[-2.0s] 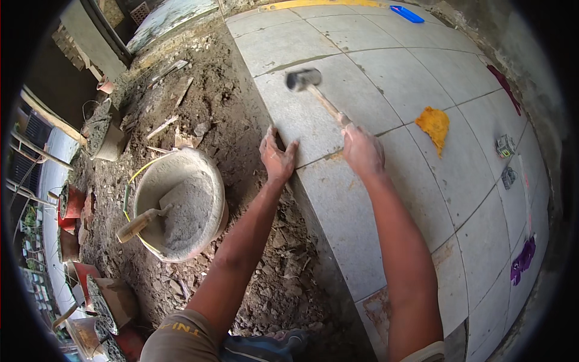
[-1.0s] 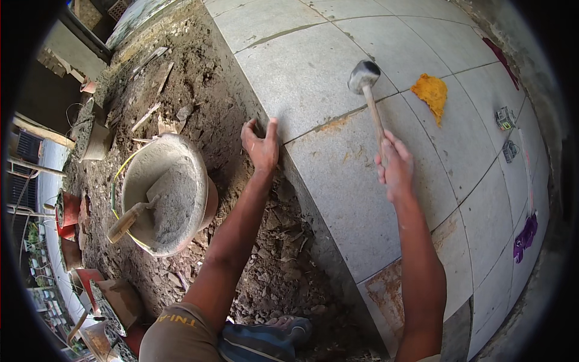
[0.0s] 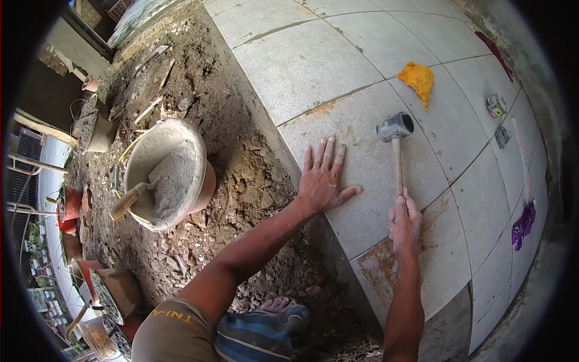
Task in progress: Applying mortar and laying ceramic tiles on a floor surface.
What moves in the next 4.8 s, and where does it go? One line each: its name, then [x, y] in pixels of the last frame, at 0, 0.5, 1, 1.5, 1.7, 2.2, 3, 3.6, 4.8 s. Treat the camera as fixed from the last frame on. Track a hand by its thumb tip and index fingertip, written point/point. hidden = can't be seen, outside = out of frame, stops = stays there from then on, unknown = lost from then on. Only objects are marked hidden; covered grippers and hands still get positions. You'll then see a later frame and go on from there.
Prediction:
rubber mallet with wooden handle: [396, 145] [369, 139] [392, 197] [396, 197] [387, 221] [407, 270] [430, 291] [416, 287] [412, 286]
left hand: [360, 191]/[341, 146] [360, 194]/[339, 146] [347, 226]/[346, 169] unknown
right hand: [400, 197]/[399, 188] [379, 191]/[372, 184] [401, 257]/[408, 242] [396, 255]/[394, 244] [390, 275]/[394, 263] [392, 312]/[394, 308] [404, 330]/[398, 328] [395, 324]/[391, 324] [393, 322]/[388, 324]

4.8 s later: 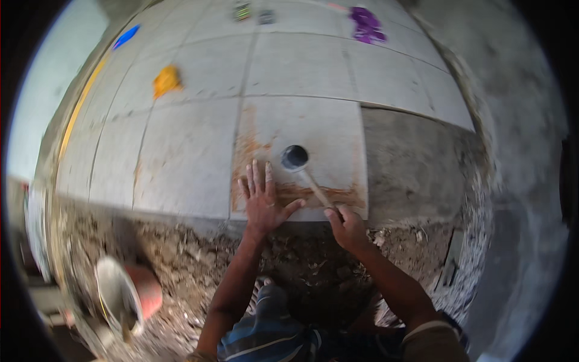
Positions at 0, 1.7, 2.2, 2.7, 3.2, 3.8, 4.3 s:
rubber mallet with wooden handle: [304, 173] [350, 146] [349, 129] [347, 136] [372, 183] [356, 195] [326, 195]
right hand: [332, 209]/[337, 213] [367, 188]/[373, 193] [362, 167]/[368, 172] [361, 181]/[366, 186] [375, 214]/[376, 218] [372, 220]/[378, 224] [344, 220]/[349, 222]

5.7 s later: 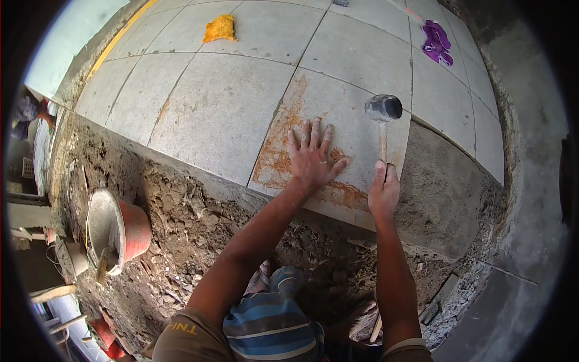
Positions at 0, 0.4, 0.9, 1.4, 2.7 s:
rubber mallet with wooden handle: [384, 126] [371, 124] [391, 124] [362, 121] [363, 124]
right hand: [379, 163]/[378, 169] [373, 163]/[373, 169] [386, 158]/[385, 166] [367, 160]/[368, 164] [396, 176]/[408, 172]

